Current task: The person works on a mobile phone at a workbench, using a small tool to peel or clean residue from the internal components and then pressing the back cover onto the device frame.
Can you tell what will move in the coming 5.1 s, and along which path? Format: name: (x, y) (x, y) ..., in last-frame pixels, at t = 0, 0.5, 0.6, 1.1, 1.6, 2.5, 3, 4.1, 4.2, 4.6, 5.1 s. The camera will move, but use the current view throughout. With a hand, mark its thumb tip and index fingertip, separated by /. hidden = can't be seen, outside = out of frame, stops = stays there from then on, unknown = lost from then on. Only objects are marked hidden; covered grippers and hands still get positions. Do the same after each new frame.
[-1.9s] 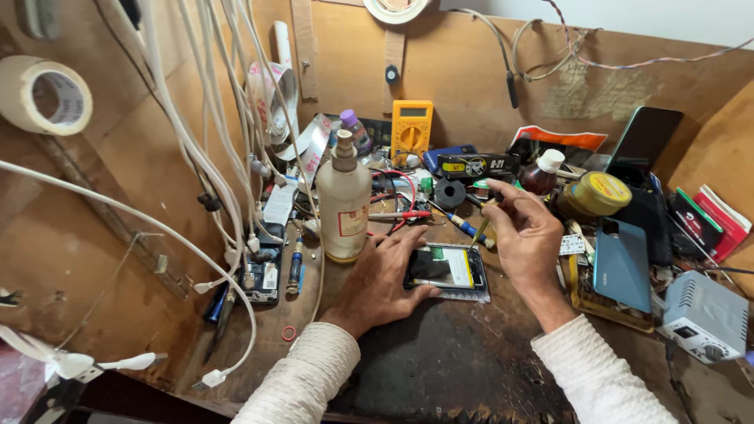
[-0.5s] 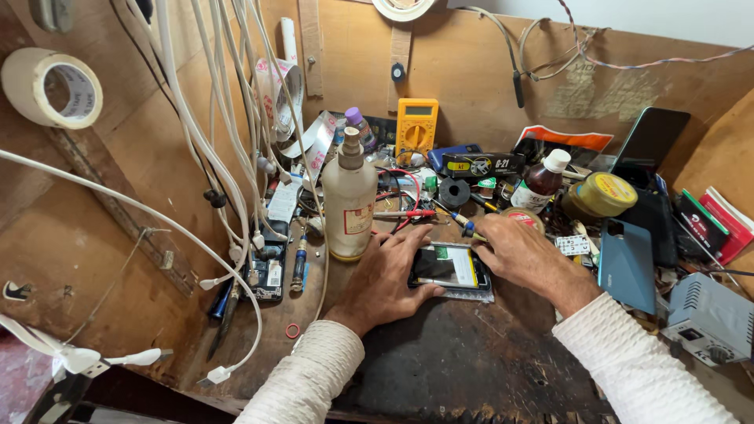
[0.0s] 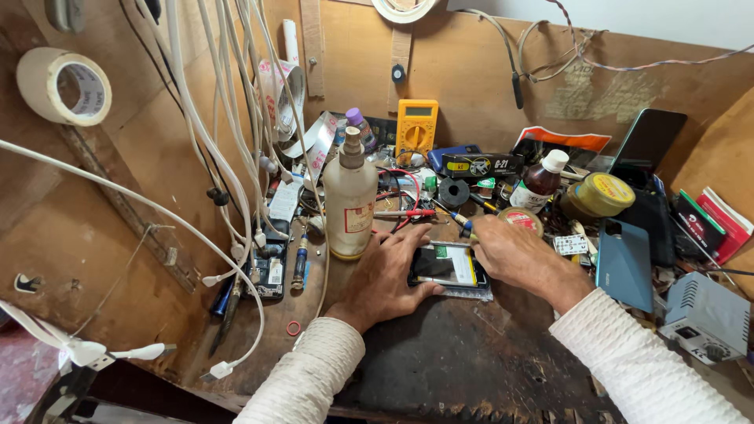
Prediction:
small yellow-green screwdriver: (476, 238) (526, 259) (530, 256) (532, 205) (504, 219) (496, 222) (499, 224) stops
right hand: (479, 244)/(478, 233) (521, 269)/(528, 265) (524, 264)/(530, 261) (517, 209)/(514, 198) (499, 220)/(520, 186) (486, 223)/(503, 182) (489, 226)/(509, 187) (497, 212)/(509, 187) (503, 212)/(508, 183) (504, 215)/(510, 182) (497, 212)/(506, 188)

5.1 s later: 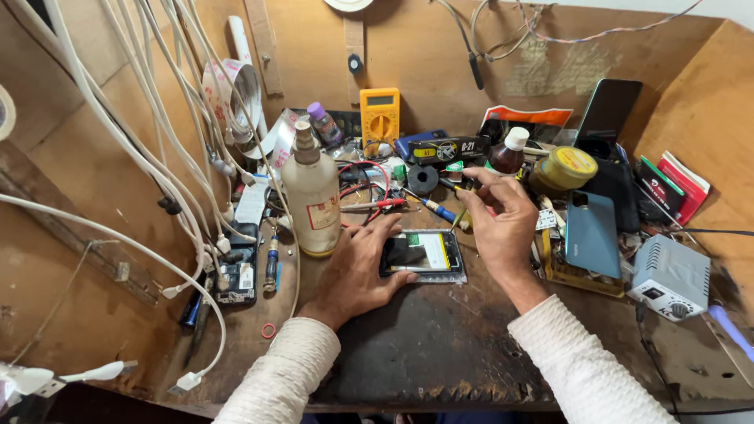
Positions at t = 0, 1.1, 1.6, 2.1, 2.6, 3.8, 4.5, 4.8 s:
small yellow-green screwdriver: (463, 210) (473, 204) (453, 220) (453, 221) (449, 223) (500, 242) (482, 207) (470, 207)
right hand: (462, 193)/(468, 169) (472, 198)/(473, 176) (453, 230)/(439, 207) (453, 232)/(453, 219) (454, 231)/(452, 218) (492, 251)/(498, 240) (478, 203)/(481, 190) (467, 205)/(483, 169)

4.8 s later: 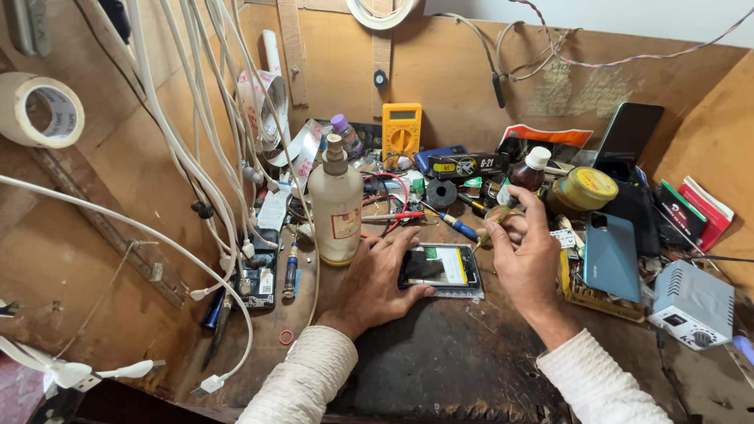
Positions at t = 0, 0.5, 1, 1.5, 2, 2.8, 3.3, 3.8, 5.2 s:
small yellow-green screwdriver: (494, 224) (487, 227) (481, 230) (483, 226) (484, 226) (483, 228) (481, 230) (487, 226) (466, 246)
right hand: (490, 222)/(508, 187) (475, 228)/(494, 195) (475, 225)/(490, 190) (469, 229)/(487, 194) (470, 231)/(488, 193) (485, 213)/(489, 187) (479, 216)/(489, 189) (491, 216)/(495, 180) (470, 253)/(476, 250)

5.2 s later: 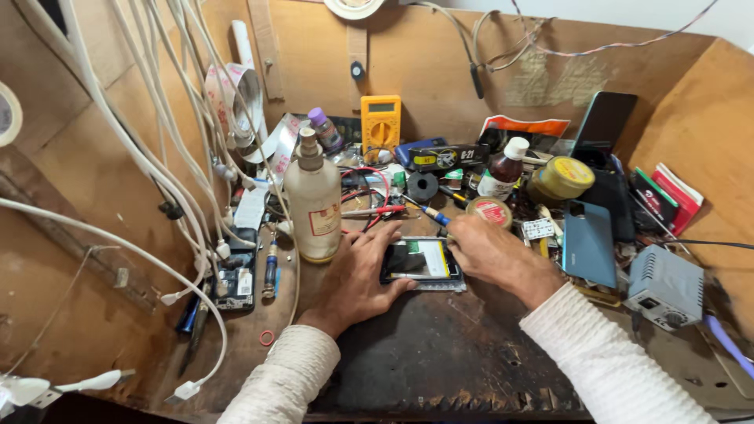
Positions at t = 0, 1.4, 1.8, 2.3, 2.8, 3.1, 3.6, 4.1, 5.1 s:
small yellow-green screwdriver: (449, 239) (506, 266) (487, 267) stops
right hand: (452, 246)/(458, 243) (488, 274)/(502, 255) (488, 275)/(484, 254) (484, 275)/(482, 255) (482, 279)/(483, 261) stops

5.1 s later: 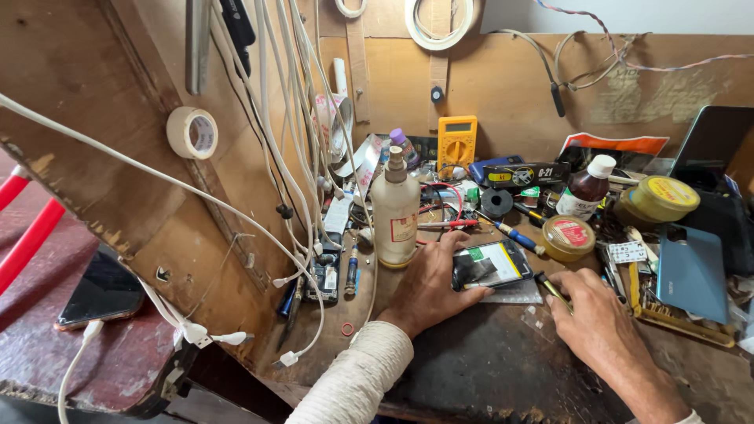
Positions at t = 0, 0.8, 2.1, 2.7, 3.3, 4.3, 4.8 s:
opened phone with exposed battery: (482, 266) (486, 269) (486, 260) (488, 264) (495, 258) (494, 270) (504, 256)
small yellow-green screwdriver: (554, 291) (561, 290) (611, 267) (567, 256) (585, 269) (575, 280) (588, 277)
left hand: (487, 294)/(465, 238) (486, 294)/(468, 232) (484, 290)/(469, 233) (490, 294)/(475, 237) (450, 254)/(441, 237) (447, 264)/(446, 262) (458, 252)/(464, 234)
right hand: (552, 300)/(556, 281) (551, 298)/(556, 282) (602, 293)/(597, 297) (531, 266)/(528, 274) (557, 264)/(559, 272) (553, 266)/(543, 271) (553, 278)/(557, 270)

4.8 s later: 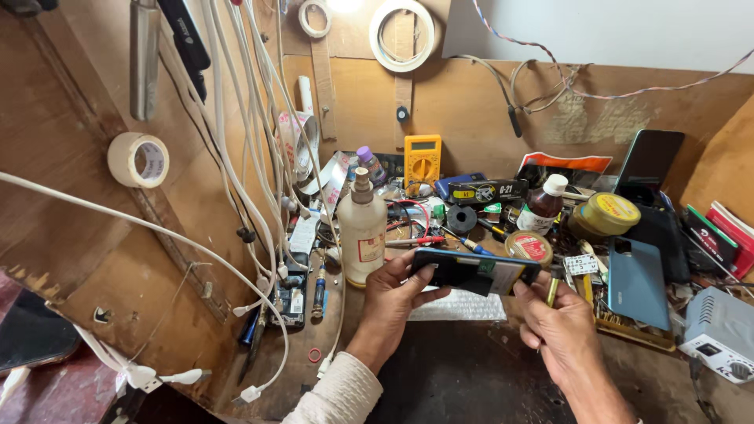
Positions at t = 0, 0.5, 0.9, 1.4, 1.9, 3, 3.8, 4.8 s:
opened phone with exposed battery: (474, 271) (479, 271) (480, 272) (453, 290) (445, 294) (450, 287) (442, 286) (442, 286)
small yellow-green screwdriver: (551, 296) (560, 299) (564, 297) (536, 282) (529, 282) (584, 310) stops
left hand: (429, 268)/(434, 250) (429, 269)/(433, 261) (432, 273)/(436, 252) (426, 280)/(401, 258) (445, 305)/(397, 260) (470, 311)/(454, 264) (556, 316)/(561, 282) (572, 304)/(577, 299)
right hand: (521, 290)/(524, 282) (525, 290)/(523, 287) (526, 291)/(524, 284) (499, 282)/(501, 286) (488, 285)/(499, 287) (548, 318)/(557, 304) (628, 343)/(616, 327) (604, 327)/(604, 316)

